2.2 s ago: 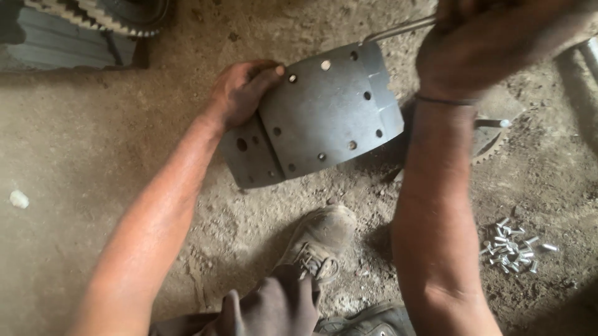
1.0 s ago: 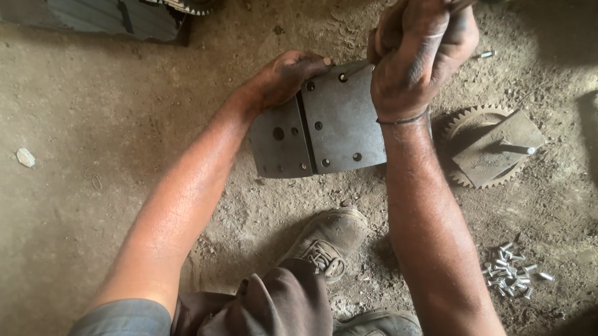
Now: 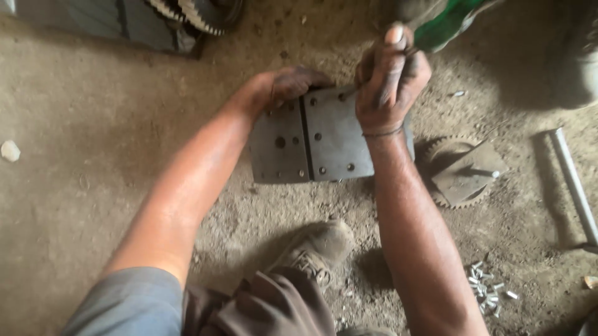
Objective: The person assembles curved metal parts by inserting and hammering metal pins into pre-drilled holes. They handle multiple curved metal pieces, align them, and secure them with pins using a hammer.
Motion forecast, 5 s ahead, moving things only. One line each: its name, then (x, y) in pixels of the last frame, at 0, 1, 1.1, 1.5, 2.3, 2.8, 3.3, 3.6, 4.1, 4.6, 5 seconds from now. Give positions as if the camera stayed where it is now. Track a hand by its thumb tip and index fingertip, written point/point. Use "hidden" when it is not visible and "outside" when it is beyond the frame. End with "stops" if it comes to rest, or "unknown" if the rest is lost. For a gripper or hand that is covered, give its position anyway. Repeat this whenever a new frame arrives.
curved brake shoe with lining: (327, 135) (317, 136) (317, 134) (320, 131) (322, 136) (331, 146) (334, 183) (307, 101) (248, 122) (229, 132) (254, 162)
green-handled screwdriver: (416, 45) (389, 215) (376, 212) (369, 235) (369, 235) (369, 235) (369, 235) (369, 235) (369, 235) hidden hidden
gear anvil with plate and pin: (462, 173) (462, 173) (462, 173) (462, 173) (462, 173) (462, 173) (462, 173) (462, 173) (451, 153) (484, 209) (484, 209)
left hand: (318, 90)/(335, 83) (345, 81)/(347, 93) (349, 83)/(350, 96) (359, 98)/(358, 104) (353, 101)/(347, 107) (318, 116)/(316, 121) (324, 173)/(332, 171) (302, 128)/(320, 117) (261, 147)/(274, 136) (255, 156)/(265, 148) (244, 166)/(255, 157)
right hand: (401, 46)/(376, 55) (385, 218)/(383, 220) (376, 218)/(380, 218) (377, 157)/(358, 152) (365, 164)/(361, 154) (383, 178)/(370, 169) (394, 195)/(384, 179) (452, 157)/(463, 144) (415, 166)/(478, 147) (374, 144)/(372, 135) (401, 187)/(395, 173)

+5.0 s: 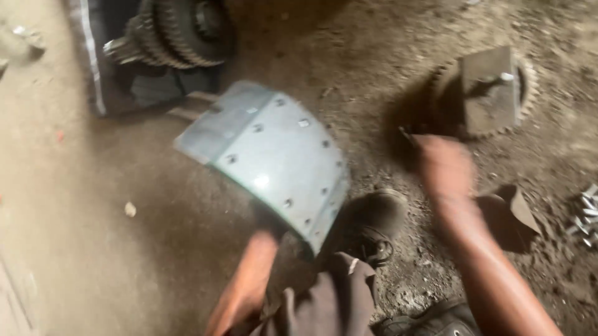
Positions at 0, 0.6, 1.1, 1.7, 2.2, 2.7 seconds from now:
curved brake shoe with lining: (271, 166) (145, 288) outside (404, 207) (411, 183) (410, 188)
left hand: (262, 172)/(272, 161) (193, 295)/(204, 229) (301, 325)/(364, 205) (434, 144)/(419, 115) (430, 126)/(404, 113) (427, 133)/(393, 134)
right hand: (417, 144)/(407, 131) outside outside (484, 185)/(484, 162) (475, 153)/(474, 139) (468, 152)/(469, 143)

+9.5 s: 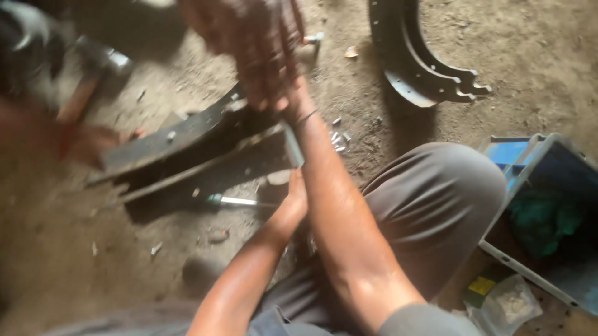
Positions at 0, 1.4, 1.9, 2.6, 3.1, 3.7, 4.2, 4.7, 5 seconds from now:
curved brake shoe with lining: (201, 159) (248, 129) (238, 131) (241, 130) (238, 133) (237, 134) (233, 137) (224, 136) (233, 131)
handful of metal rivets: hidden (147, 193) (110, 198) stops
left hand: (321, 152)/(325, 147) (131, 187)/(134, 185) (106, 189)/(144, 158) (116, 177)/(149, 159) (106, 187)/(130, 175) (108, 187)/(128, 180) (86, 184)/(121, 170) (90, 185)/(124, 173) (95, 186)/(131, 175)
right hand: (270, 57)/(270, 58) (282, 41)/(280, 41) (277, 39)/(274, 38) (273, 36)/(269, 33) (276, 41)/(272, 37) (278, 43)/(273, 38) (277, 56)/(273, 49) (278, 74)/(303, 96) (315, 39)/(328, 59)

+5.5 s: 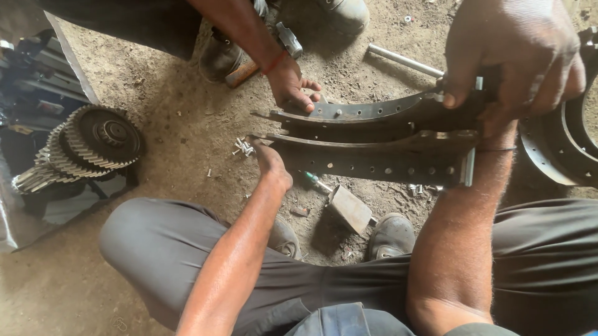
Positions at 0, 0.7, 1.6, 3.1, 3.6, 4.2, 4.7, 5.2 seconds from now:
right hand: (508, 76)/(515, 93) (484, 93)/(506, 120) (477, 80)/(503, 104) (482, 74)/(466, 80) (461, 84)/(480, 115) (482, 68)/(468, 80) (481, 68)/(470, 78) (478, 71)/(466, 75)

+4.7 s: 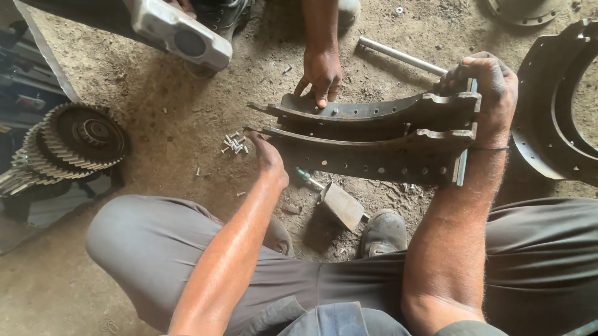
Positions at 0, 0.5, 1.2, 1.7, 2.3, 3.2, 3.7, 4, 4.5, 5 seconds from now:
left hand: (248, 131)/(260, 140) (247, 132)/(258, 140) (249, 130)/(260, 142) (246, 128)/(260, 139) (245, 127)/(260, 137) (248, 131)/(260, 144) (242, 129)/(247, 132) (244, 122)/(256, 136) (243, 123)/(259, 138) (244, 122)/(260, 139)

